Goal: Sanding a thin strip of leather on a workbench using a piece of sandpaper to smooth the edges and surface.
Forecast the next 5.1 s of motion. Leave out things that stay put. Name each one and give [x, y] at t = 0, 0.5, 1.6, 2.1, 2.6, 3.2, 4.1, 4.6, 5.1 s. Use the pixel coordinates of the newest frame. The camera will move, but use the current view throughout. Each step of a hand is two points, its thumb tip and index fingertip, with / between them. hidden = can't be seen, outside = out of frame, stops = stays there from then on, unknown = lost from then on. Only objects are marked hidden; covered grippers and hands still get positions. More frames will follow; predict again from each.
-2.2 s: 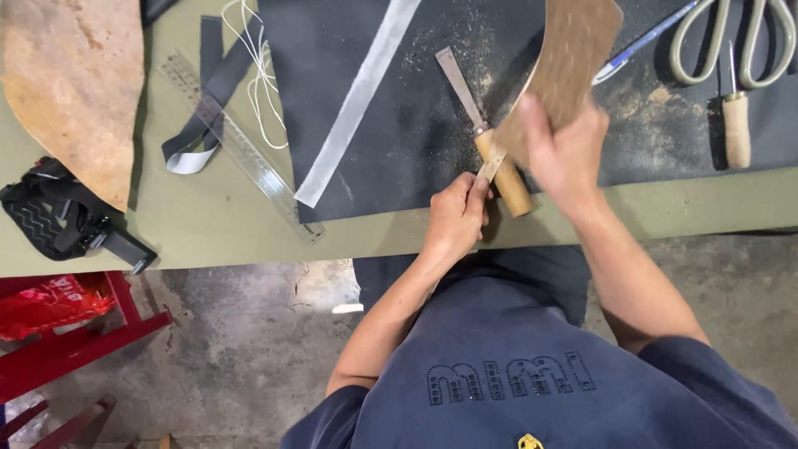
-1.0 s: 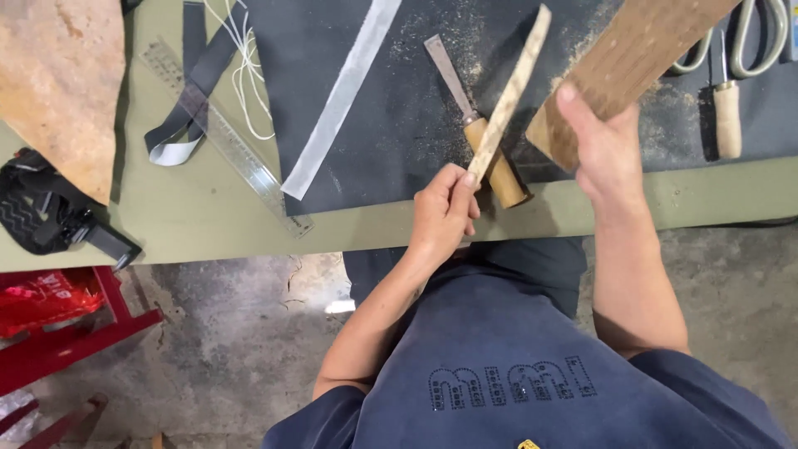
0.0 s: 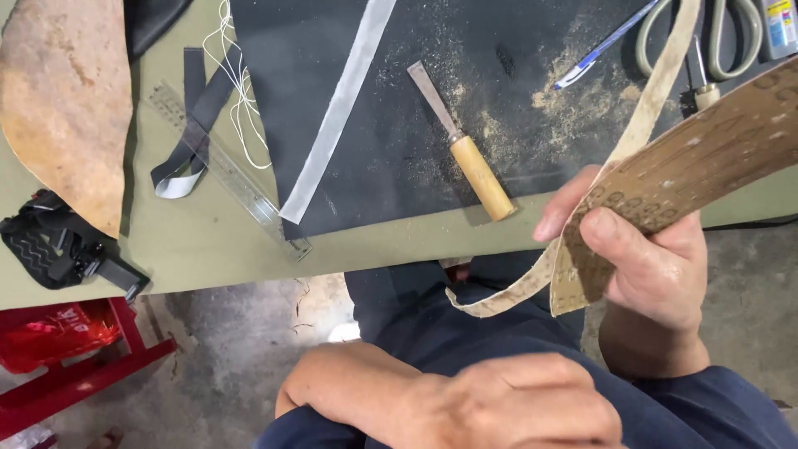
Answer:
thin tan leather strip: [622, 150] [643, 71] [502, 187] [500, 177] [495, 155] [498, 152] [475, 169] [496, 175] [473, 173]
sheet of sandpaper: [686, 162] [682, 124] [618, 77] [613, 71] [565, 41] [578, 36] [563, 106] [598, 91] [693, 62]
left hand: outside [573, 311]/[551, 291] [472, 247]/[477, 240] [456, 243]/[459, 231] outside [550, 229]/[577, 239] [457, 195]/[465, 194] [479, 206]/[480, 217] [453, 221]/[457, 237]
right hand: [595, 215]/[559, 227] [576, 180]/[580, 170] [564, 93]/[564, 86] [570, 66]/[588, 32] [520, 58]/[538, 55] [529, 65]/[531, 60] [516, 111]/[524, 96] [510, 117]/[540, 83] [634, 37]/[655, 22]

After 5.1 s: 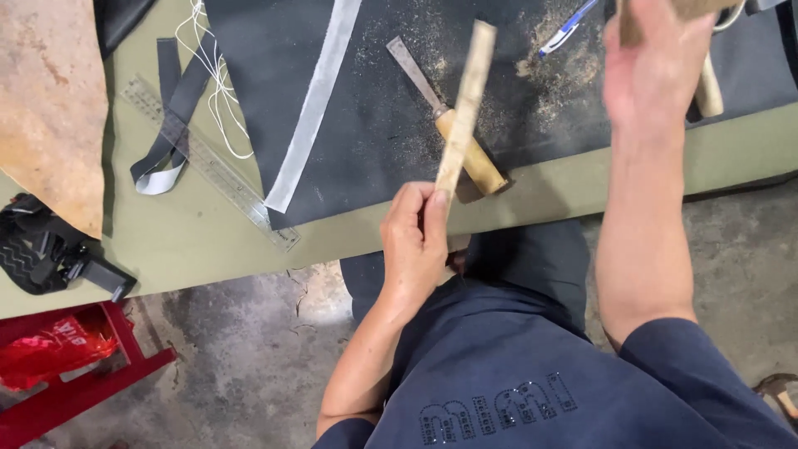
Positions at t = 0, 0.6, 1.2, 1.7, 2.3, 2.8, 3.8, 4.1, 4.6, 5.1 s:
thin tan leather strip: [458, 140] [510, 95] [505, 107] [472, 143] [464, 141] [466, 146] [507, 154] [514, 148] [480, 155] [468, 146]
sheet of sandpaper: [680, 7] [601, 108] [582, 124] [663, 64] [687, 46] [683, 67] [673, 117] [723, 37] [604, 96] [583, 100]
left hand: [440, 192]/[445, 210] [469, 183]/[479, 190] [469, 189]/[466, 195] [457, 180]/[464, 194] [455, 175]/[458, 189] [454, 177]/[456, 194] [497, 167]/[510, 146] [481, 183]/[482, 191] [468, 168]/[472, 174] [454, 168]/[456, 164]
right hand: outside [482, 148]/[487, 139] [484, 175]/[480, 153] [566, 57]/[566, 69] [603, 38]/[606, 66] unknown

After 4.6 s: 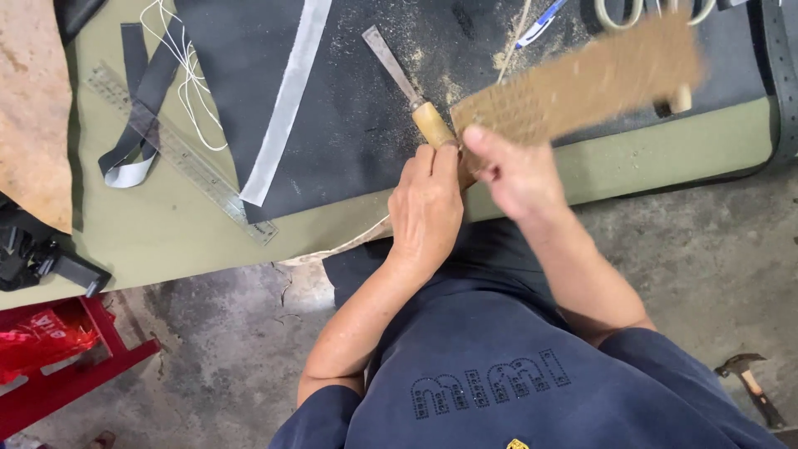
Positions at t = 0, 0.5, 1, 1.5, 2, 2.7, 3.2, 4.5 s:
thin tan leather strip: [459, 147] [447, 138] [440, 138] [461, 139] [456, 133] [437, 141] [434, 144] [451, 146]
sheet of sandpaper: [580, 90] [558, 94] [662, 36] [648, 14] [595, 36] [558, 31] [544, 46] [565, 51]
left hand: [446, 161]/[450, 167] [433, 160]/[436, 156] [427, 170]/[434, 181] [428, 186]/[439, 203] [414, 177]/[415, 198] [423, 160]/[436, 172] [427, 156]/[437, 171] [442, 156]/[446, 174]
right hand: [472, 127]/[486, 101] [461, 134]/[477, 119] [536, 64]/[550, 70] [533, 54]/[540, 35] [525, 80]/[522, 86] [447, 102]/[468, 72] [434, 123]/[450, 103] [468, 107]/[472, 93]

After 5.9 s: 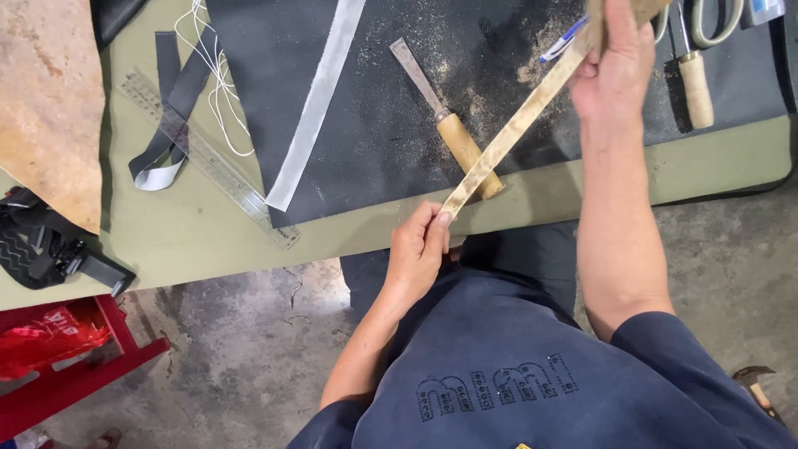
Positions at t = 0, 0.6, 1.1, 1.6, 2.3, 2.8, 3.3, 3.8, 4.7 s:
thin tan leather strip: [499, 146] [512, 150] [477, 130] [489, 159] [460, 149] [498, 166] [496, 135] [501, 132] [517, 130]
sheet of sandpaper: [630, 10] [595, 32] [689, 18] [549, 43] [687, 52] [586, 73] [612, 65] [604, 93] [674, 19]
left hand: [445, 213]/[453, 226] [472, 203]/[484, 215] [440, 192]/[452, 203] [456, 210]/[462, 224] [429, 206]/[435, 222] [469, 212]/[476, 225] [462, 170]/[476, 160] [479, 177]/[488, 176] [475, 200]/[472, 216]
right hand: outside/[602, 4] [538, 58]/[557, 50] [644, 35]/[622, 41] [527, 68]/[520, 59] [654, 77]/[634, 81] [546, 55]/[584, 56] [508, 124]/[518, 108] [502, 155]/[515, 123] [615, 20]/[611, 25]

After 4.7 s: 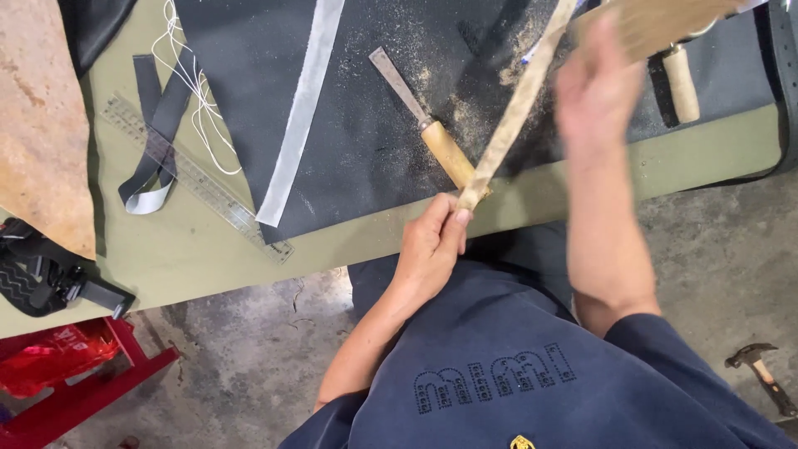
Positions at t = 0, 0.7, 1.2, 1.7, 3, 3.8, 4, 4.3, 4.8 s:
thin tan leather strip: [501, 140] [483, 133] [469, 130] [457, 143] [449, 143] [451, 143] [458, 102] [452, 119] [462, 97]
sheet of sandpaper: [655, 20] [577, 45] [603, 56] [440, 92] [417, 92] [419, 96] [417, 133] [499, 57] [424, 125]
left hand: [463, 210]/[461, 226] [454, 184]/[465, 198] [451, 178]/[463, 190] [449, 174]/[452, 197] [441, 170]/[452, 187] [446, 172]/[444, 195] [445, 172]/[443, 193] [445, 170]/[446, 192] [444, 169]/[454, 187]
right hand: [595, 23]/[592, 26] [505, 81]/[513, 78] [490, 116]/[506, 117] [465, 115]/[472, 114] [454, 109]/[463, 117] [461, 105]/[451, 108] [454, 131]/[455, 117] [462, 118]/[472, 132] [458, 122]/[472, 134]

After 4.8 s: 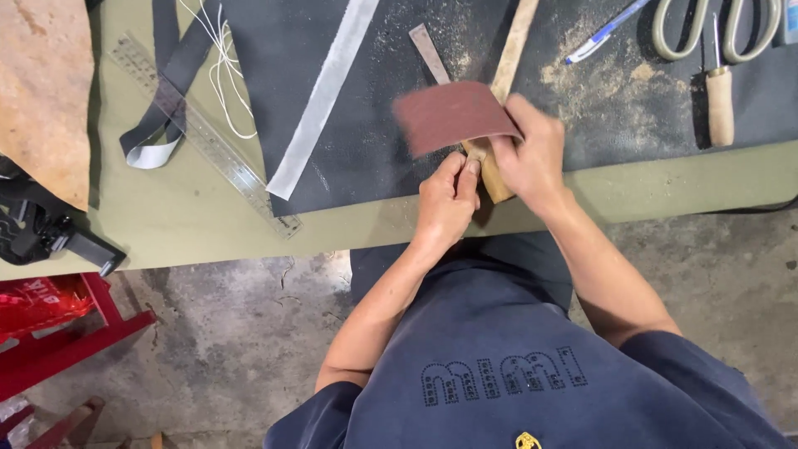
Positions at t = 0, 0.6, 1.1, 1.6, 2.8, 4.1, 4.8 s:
thin tan leather strip: [500, 92] [490, 140] [496, 135] [486, 135] [489, 145] [503, 118] [496, 149]
sheet of sandpaper: [458, 116] [547, 70] [578, 67] [521, 102] [463, 111] [570, 70] [474, 95]
left hand: [471, 164]/[477, 184] [475, 186]/[475, 200] [478, 171]/[478, 193] [470, 166]/[479, 187] [472, 167]/[479, 186] [484, 167]/[484, 199] [480, 176]/[484, 201]
right hand: [493, 118]/[506, 132] [515, 92]/[514, 81] [511, 117]/[519, 126] [489, 138]/[505, 144] [496, 110]/[508, 115] [506, 127]/[516, 114] [514, 112]/[513, 106]

